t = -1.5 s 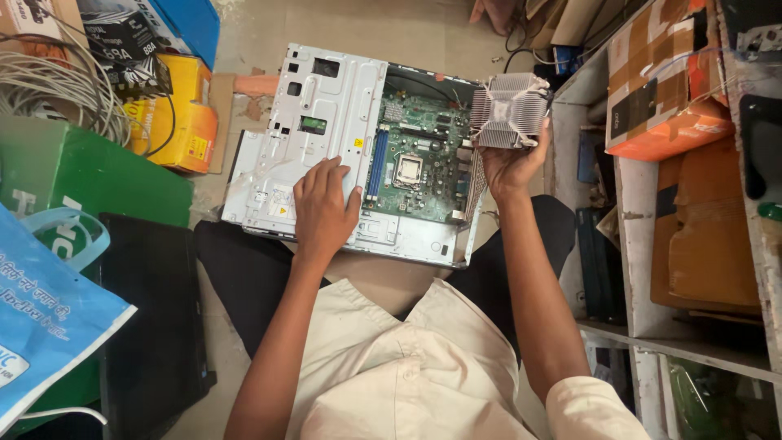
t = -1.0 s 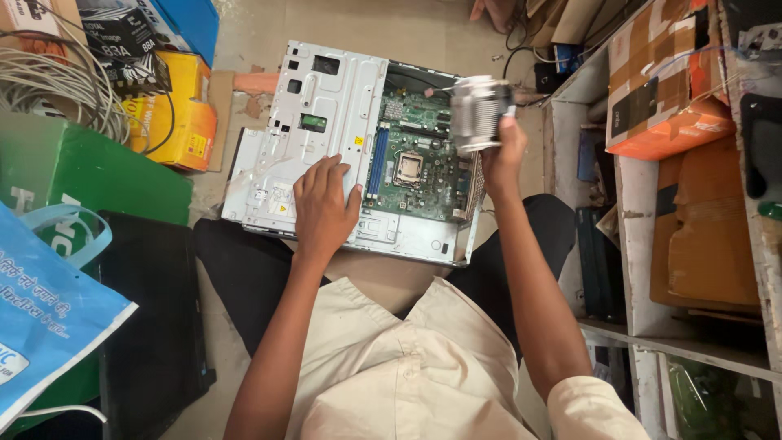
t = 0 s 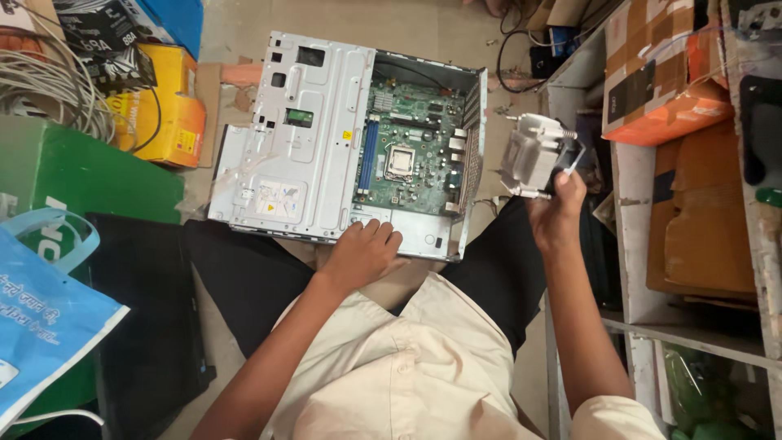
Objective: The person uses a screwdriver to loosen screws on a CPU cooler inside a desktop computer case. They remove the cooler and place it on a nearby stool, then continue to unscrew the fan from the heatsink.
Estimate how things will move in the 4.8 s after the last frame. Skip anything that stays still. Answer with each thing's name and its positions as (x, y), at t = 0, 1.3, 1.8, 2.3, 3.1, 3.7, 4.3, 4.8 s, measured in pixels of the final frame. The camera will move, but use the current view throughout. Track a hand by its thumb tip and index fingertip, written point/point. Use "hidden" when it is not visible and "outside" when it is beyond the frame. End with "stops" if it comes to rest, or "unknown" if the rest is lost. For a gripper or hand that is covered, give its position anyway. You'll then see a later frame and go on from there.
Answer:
CPU cooler with black fan and metal heatsink: (540, 156) (552, 183) (543, 168) (530, 166) (513, 164) (373, 151) stops
desktop computer case: (349, 150) (190, 35) (177, 179) (213, 296) (189, 296) (180, 300) (175, 282) (175, 282)
left hand: (403, 265)/(386, 247) outside (164, 131)/(135, 143) (207, 246)/(196, 267) (192, 265)/(136, 272) (179, 274)/(127, 260) (290, 179)/(276, 172) (292, 181)/(287, 189)
right hand: (567, 176)/(549, 150) (578, 199)/(556, 174) (574, 182)/(550, 160) (564, 176)/(544, 158) (541, 175)/(530, 155) (378, 187)/(380, 126) (466, 181)/(469, 178) (459, 182)/(453, 196)

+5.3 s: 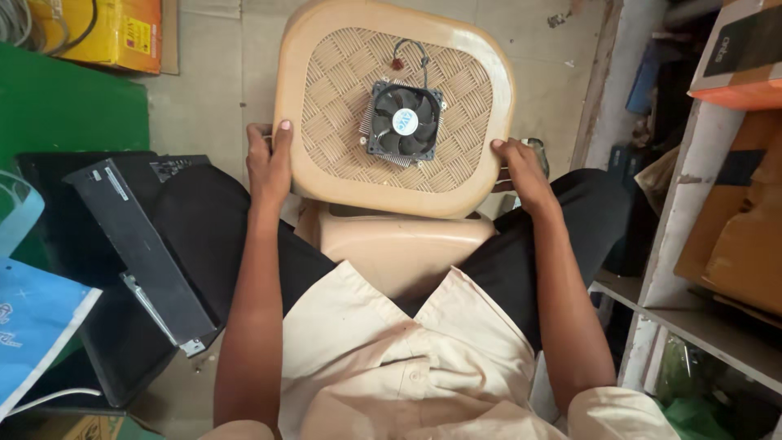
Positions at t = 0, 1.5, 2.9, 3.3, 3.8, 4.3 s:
left hand: (286, 125)/(277, 132) (397, 171)/(395, 77) (387, 168)/(388, 79) (383, 166)/(391, 75) (376, 174)/(338, 108) (363, 172)/(336, 119)
right hand: (500, 142)/(489, 150) (534, 116)/(510, 124) (528, 116)/(505, 124) (522, 117)/(502, 124) (524, 186)/(541, 158) (745, 255)/(767, 248)

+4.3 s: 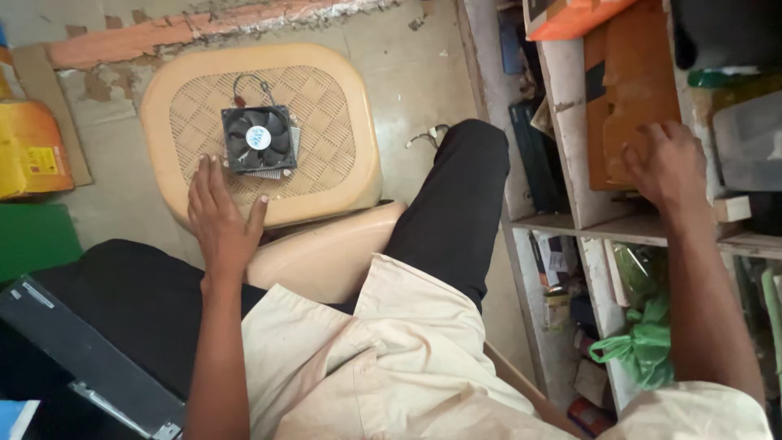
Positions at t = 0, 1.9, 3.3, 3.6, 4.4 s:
right hand: (627, 147)/(641, 134) (737, 49)/(718, 29) (693, 70)/(695, 51) (674, 65)/(679, 46) (665, 67)/(675, 48)

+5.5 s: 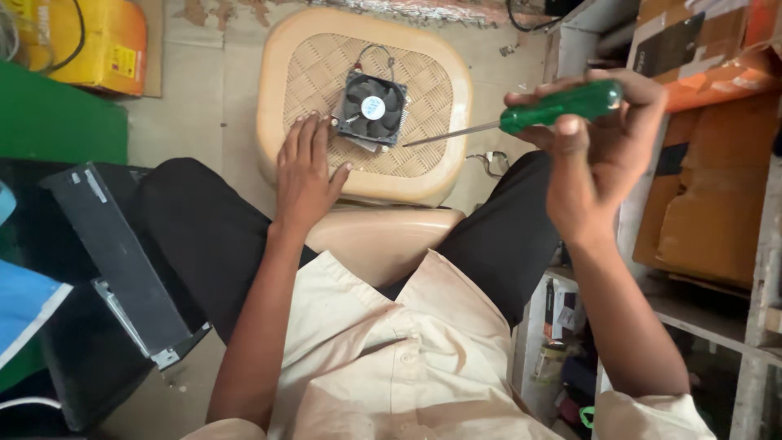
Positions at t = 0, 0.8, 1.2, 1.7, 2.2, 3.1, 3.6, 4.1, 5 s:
green-handled screwdriver: (519, 120) (473, 112) (433, 109) (430, 66) (442, 85) hidden hidden hidden hidden
left hand: (348, 166)/(324, 119) (349, 167)/(324, 118) (347, 166)/(324, 118) (367, 126)/(313, 64) (394, 125)/(393, 82) (383, 126)/(387, 85) (383, 127)/(387, 86) (384, 127)/(388, 87) (390, 148)/(389, 83)
right hand: (568, 116)/(596, 84) (503, 107)/(531, 71) (444, 95)/(461, 60) (420, 126)/(436, 124) (440, 58)/(459, 31) (758, 162)/outside (735, 167)/(757, 157) (732, 169)/(752, 159) (726, 171)/(744, 159)

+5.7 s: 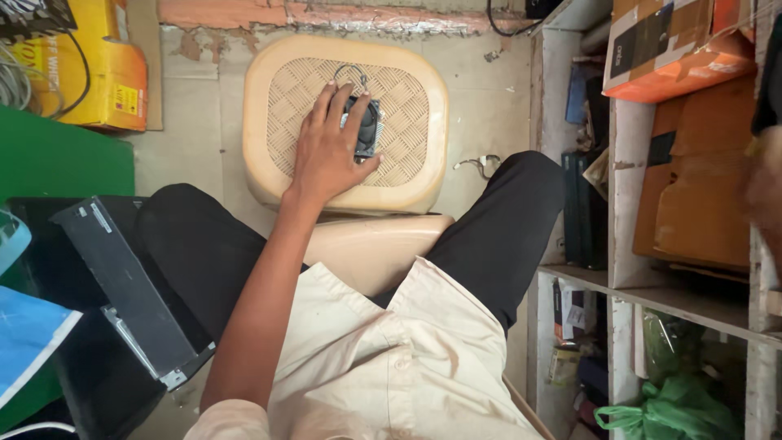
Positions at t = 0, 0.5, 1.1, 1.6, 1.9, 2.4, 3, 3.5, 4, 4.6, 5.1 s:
long yellow screwdriver: hidden (701, 220) (560, 184) (553, 191) (533, 193) (526, 187) (506, 189) (489, 180) (432, 119) (406, 137) (408, 126)
left hand: (378, 159)/(365, 95) (367, 139)/(353, 87) (358, 130)/(341, 81) (360, 130)/(342, 79) (361, 129)/(342, 77) (362, 128)/(342, 77) (363, 129)/(343, 77) (364, 123)/(347, 76) (394, 105)/(373, 91) stops
right hand: (719, 158)/(735, 144) (712, 261)/(723, 235) (662, 209)/(681, 201) (656, 210)/(685, 198) (634, 207)/(664, 195) (626, 204)/(658, 192) (596, 201)/(630, 190) (584, 180)/(601, 165) (481, 114)/(473, 146) (513, 54)/(475, 72) (458, 49)/(445, 100)

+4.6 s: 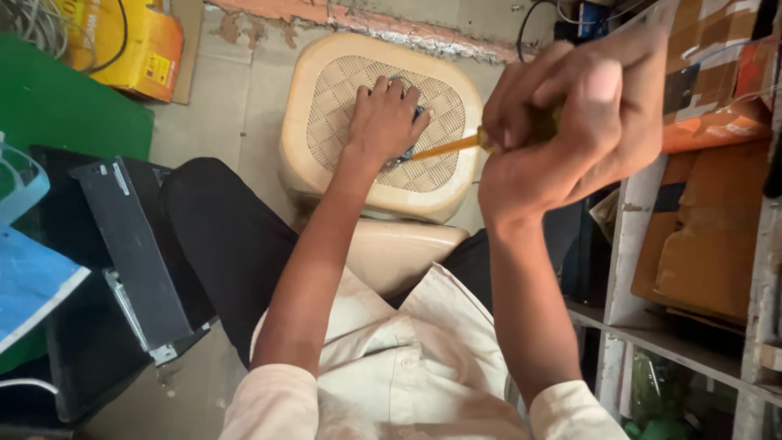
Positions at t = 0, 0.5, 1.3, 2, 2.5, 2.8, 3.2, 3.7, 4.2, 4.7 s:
CPU cooler with black fan and metal heatsink: (393, 130) (393, 130) (393, 131) (391, 131) (393, 130) (392, 129) (390, 130) (386, 127) (391, 132) (417, 128)
long yellow screwdriver: (491, 137) (501, 126) (498, 87) (483, 70) (488, 81) (495, 107) (480, 73) (464, 91) (616, 183) (532, 244)
left hand: (428, 113)/(409, 98) (427, 115)/(410, 99) (425, 116)/(408, 100) (423, 116)/(408, 101) (425, 115)/(409, 99) (426, 115)/(408, 100) (417, 117)/(408, 98) (422, 114)/(407, 96) (426, 128)/(408, 95) (444, 111)/(432, 95)
right hand: (619, 75)/(566, 89) (571, 63)/(537, 108) outside/(546, 36) outside outside/(526, 8) outside/(568, 18) outside/(509, 14) outside outside/(754, 160) (629, 198)/(613, 222)

